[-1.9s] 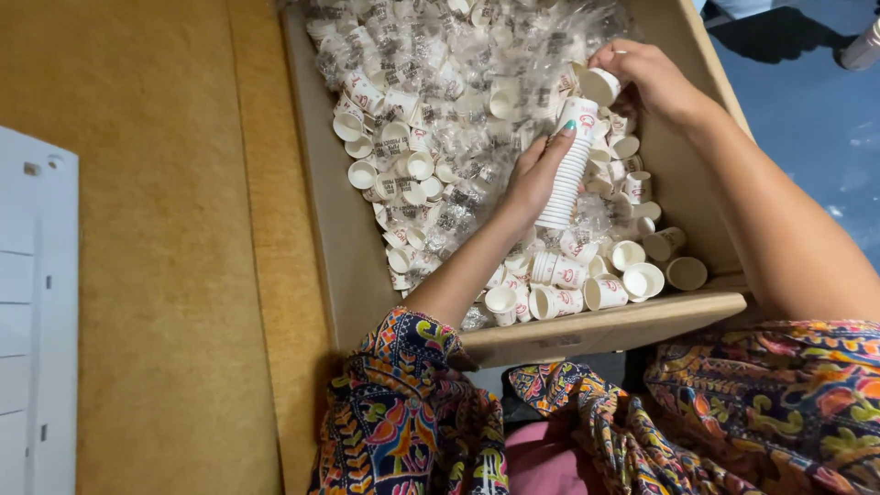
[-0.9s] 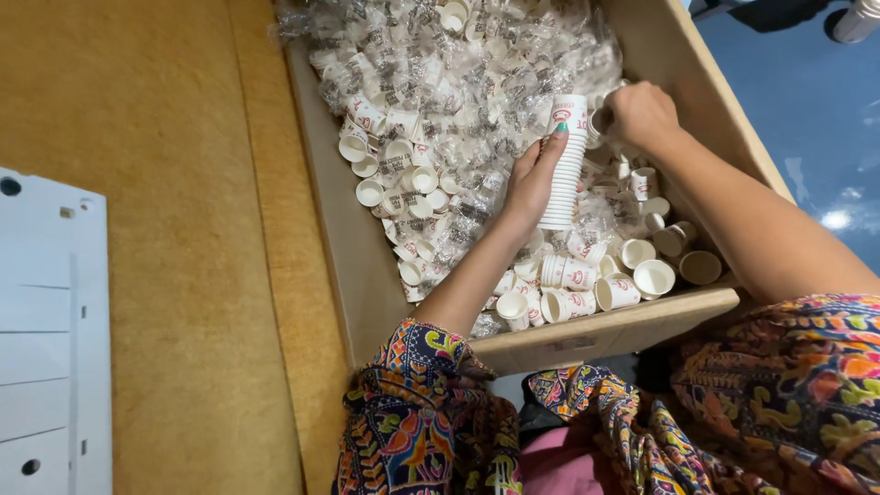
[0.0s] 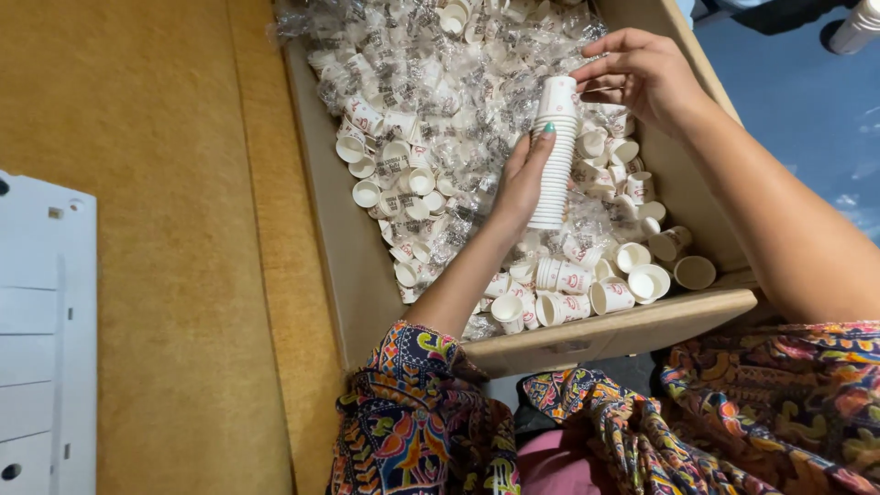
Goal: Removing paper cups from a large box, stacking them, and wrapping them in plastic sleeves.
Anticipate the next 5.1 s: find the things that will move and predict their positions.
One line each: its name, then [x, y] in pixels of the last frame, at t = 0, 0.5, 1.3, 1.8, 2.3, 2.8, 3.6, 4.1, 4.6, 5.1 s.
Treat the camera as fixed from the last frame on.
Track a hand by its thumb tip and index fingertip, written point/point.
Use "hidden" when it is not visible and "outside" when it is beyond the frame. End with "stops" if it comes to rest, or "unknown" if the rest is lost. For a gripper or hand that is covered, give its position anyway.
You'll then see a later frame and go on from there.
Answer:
tall stack of white paper cups: [553, 154] [553, 155] [561, 160] [554, 144] [542, 143] [538, 128] [558, 85] [654, 81] outside outside
left hand: [547, 134]/[558, 136] [547, 133]/[561, 138] [564, 135]/[575, 143] [531, 122]/[555, 141] [517, 121]/[552, 148] [504, 118]/[552, 136] [541, 123]/[537, 88] [525, 124]/[514, 80] [497, 158]/[475, 123] [535, 217]/[522, 199]
right hand: [611, 63]/[587, 55] [589, 167]/[583, 156] [599, 84]/[582, 85] [574, 104]/[556, 105] [557, 226]/[533, 92] [552, 209]/[538, 88] [554, 129]/[562, 56] [613, 155]/[637, 69] [845, 213]/outside [852, 238]/outside

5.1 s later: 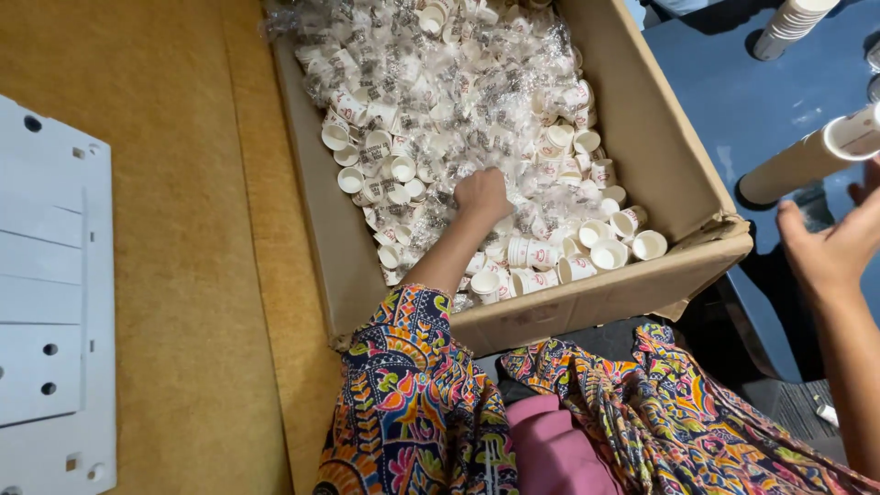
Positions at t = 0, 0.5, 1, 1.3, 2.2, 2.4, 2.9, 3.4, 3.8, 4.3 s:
clear printed plastic sleeve: [506, 193] [649, 112] [629, 141] [618, 139] [749, 230] [708, 216] outside outside outside [864, 100]
left hand: [505, 207]/[494, 190] [559, 159]/[576, 143] [511, 112]/[585, 120] [604, 81]/[678, 101] [702, 150]/[692, 142] [704, 143]/[686, 143] [782, 134]/[780, 147] outside/[858, 95] [846, 75]/[827, 87] [783, 117]/[772, 132]
right hand: [776, 210]/[869, 167] [729, 132]/[769, 92] [719, 122]/[750, 109] [771, 114]/[762, 104] [765, 137]/[783, 119] [798, 130]/[807, 112] [830, 129]/[846, 114] outside outside [829, 125]/[818, 132]

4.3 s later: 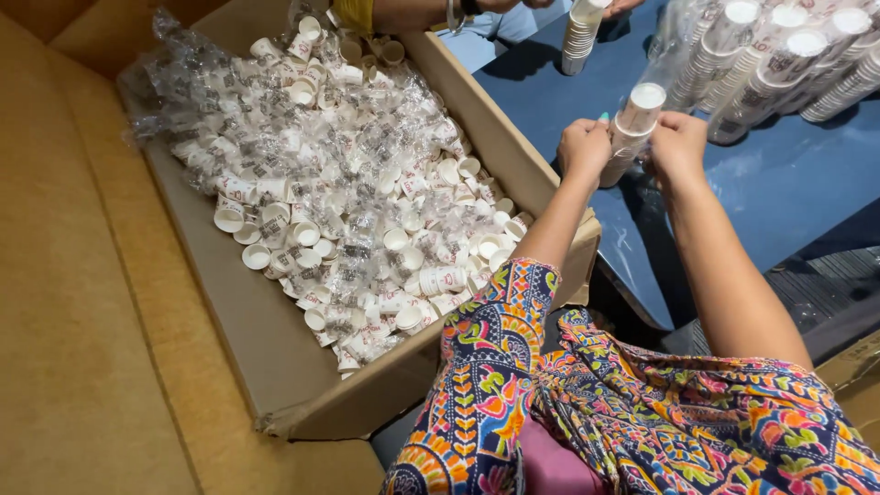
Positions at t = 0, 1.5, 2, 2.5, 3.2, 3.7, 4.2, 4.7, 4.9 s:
tall stack of white paper cups: [630, 132] [641, 118] [642, 115] [627, 153] [677, 133] [678, 134] [689, 130] [668, 128] [666, 132]
clear printed plastic sleeve: [657, 89] [652, 105] [649, 102] [633, 148] [678, 137] [677, 139] [689, 135] [667, 131] [665, 135]
left hand: [606, 116]/[605, 130] [610, 110]/[613, 118] [614, 111]/[618, 118] [640, 123]/[637, 123] [672, 136]/[648, 70] [667, 151]/[680, 118] [676, 133]/[663, 115] [659, 140]/[658, 131] [655, 132]/[645, 102]
right hand: [641, 115]/[635, 122] [642, 128]/[643, 122] [659, 122]/[651, 119] [682, 105]/[663, 114] [771, 67]/[773, 64] [694, 111]/[712, 110] [712, 116]/[725, 112] [680, 132]/[689, 138] [680, 133]/[685, 134]

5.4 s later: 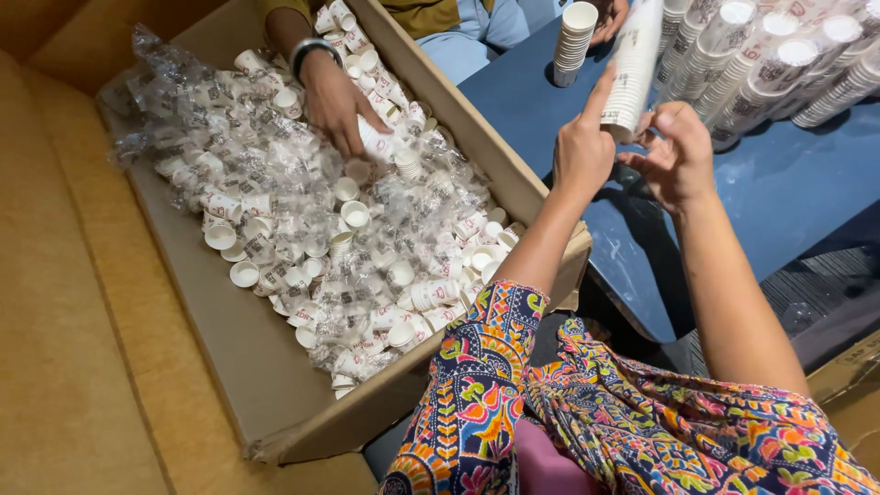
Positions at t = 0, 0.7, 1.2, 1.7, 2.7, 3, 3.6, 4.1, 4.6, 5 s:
tall stack of white paper cups: [633, 69] [793, 137] [810, 96] [731, 114] hidden hidden hidden hidden hidden hidden
clear printed plastic sleeve: [633, 69] [793, 137] [810, 96] [731, 114] hidden hidden hidden hidden hidden hidden
short stack of white paper cups: hidden hidden hidden hidden hidden hidden [330, 213] [308, 205] [321, 196] [312, 202]
left hand: [597, 127]/[609, 62] [623, 173]/[641, 87] [623, 171]/[629, 93] [593, 165]/[592, 144] [413, 296]/[425, 277] [412, 276]/[407, 257] [345, 209]/[332, 196] [291, 206]/[298, 204] [307, 207]/[321, 204] [311, 204]/[318, 205]
right hand: [665, 115]/[659, 116] [716, 156]/[763, 130] [743, 152]/[775, 148] [644, 143]/[645, 135] [397, 182]/[399, 174] [383, 162]/[399, 148] [329, 207]/[334, 214] [388, 251]/[372, 249] [350, 164]/[337, 147] [312, 193]/[301, 179]

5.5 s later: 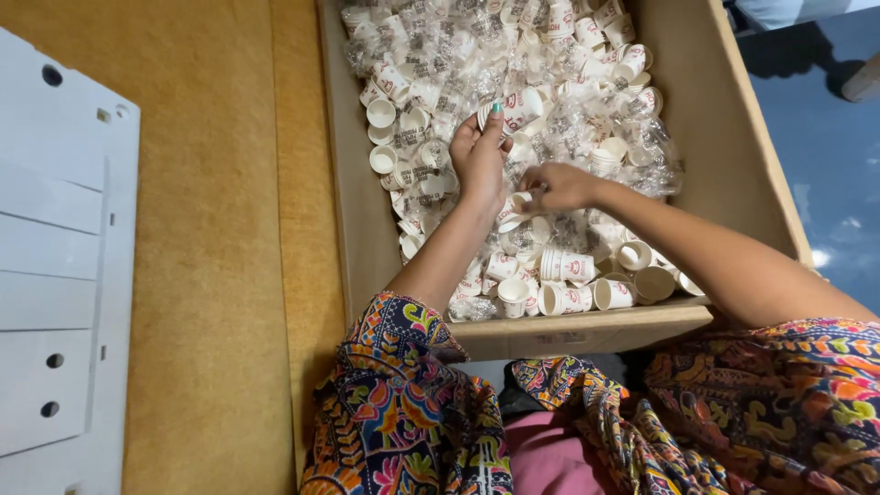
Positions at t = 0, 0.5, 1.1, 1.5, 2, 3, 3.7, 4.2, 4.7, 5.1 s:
short stack of white paper cups: [510, 111] [530, 116] [523, 104] [528, 107] [527, 95] [546, 123] [549, 129] [529, 117] [561, 139] [544, 131]
left hand: [497, 110]/[496, 118] [524, 121]/[520, 122] [515, 113]/[513, 114] [532, 110]/[532, 113] [525, 103]/[488, 100] [544, 123]/[530, 113] [566, 131]/[564, 134] [543, 117]/[538, 120] [575, 144]/[571, 145] [552, 117]/[551, 126]
right hand: [522, 211]/[526, 191] [586, 82]/[579, 76] [539, 113]/[553, 53] [536, 130]/[537, 65] [534, 176]/[528, 139] [587, 63]/[632, 53] [591, 64]/[587, 49] [523, 209]/[524, 199] [584, 87]/[598, 82] [582, 87]/[573, 77]

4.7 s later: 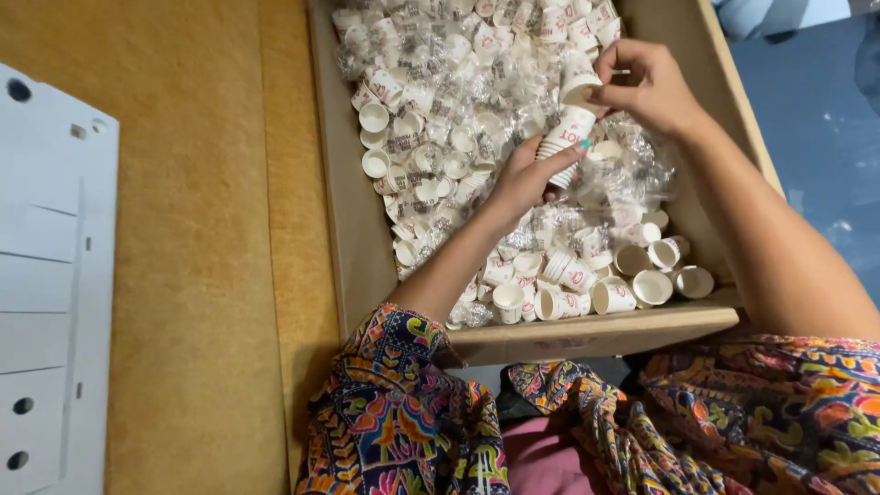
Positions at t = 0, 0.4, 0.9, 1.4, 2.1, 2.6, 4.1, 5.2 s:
short stack of white paper cups: [565, 146] [549, 138] [537, 131] [546, 134] [557, 148] [549, 126] [563, 144] [555, 146]
left hand: [580, 152]/[575, 153] [557, 124]/[556, 133] [537, 113]/[544, 131] [546, 119]/[551, 133] [567, 132]/[569, 137] [546, 112]/[550, 115] [563, 129]/[561, 123] [551, 122]/[561, 126]
right hand: [590, 94]/[603, 89] [588, 94]/[579, 84] [530, 221]/[525, 212] [601, 101]/[636, 60] [576, 90]/[581, 33] [587, 199]/[589, 203] [631, 81]/[610, 86] [575, 232]/[563, 212]

